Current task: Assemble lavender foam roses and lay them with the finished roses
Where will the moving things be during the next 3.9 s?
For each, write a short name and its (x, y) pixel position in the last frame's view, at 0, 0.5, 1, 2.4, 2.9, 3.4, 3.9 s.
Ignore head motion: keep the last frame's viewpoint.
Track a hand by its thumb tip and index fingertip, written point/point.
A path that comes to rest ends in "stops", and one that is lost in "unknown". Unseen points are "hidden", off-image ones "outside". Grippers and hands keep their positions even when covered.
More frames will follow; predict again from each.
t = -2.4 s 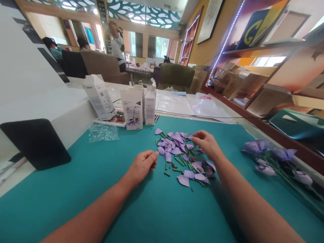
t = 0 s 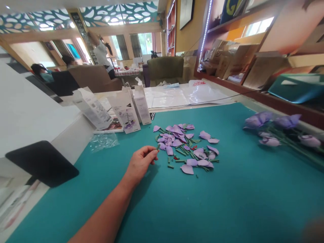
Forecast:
small green plastic flower base: (158, 148) (162, 152) (165, 155) (165, 154) (167, 156) stops
small red connector piece: (176, 158) hidden hidden (168, 154) (168, 155) hidden hidden
left hand: (160, 151)/(159, 154) (163, 155)/(163, 153) (165, 158)/(165, 156) (164, 157)/(167, 156) (166, 158)/(169, 160) stops

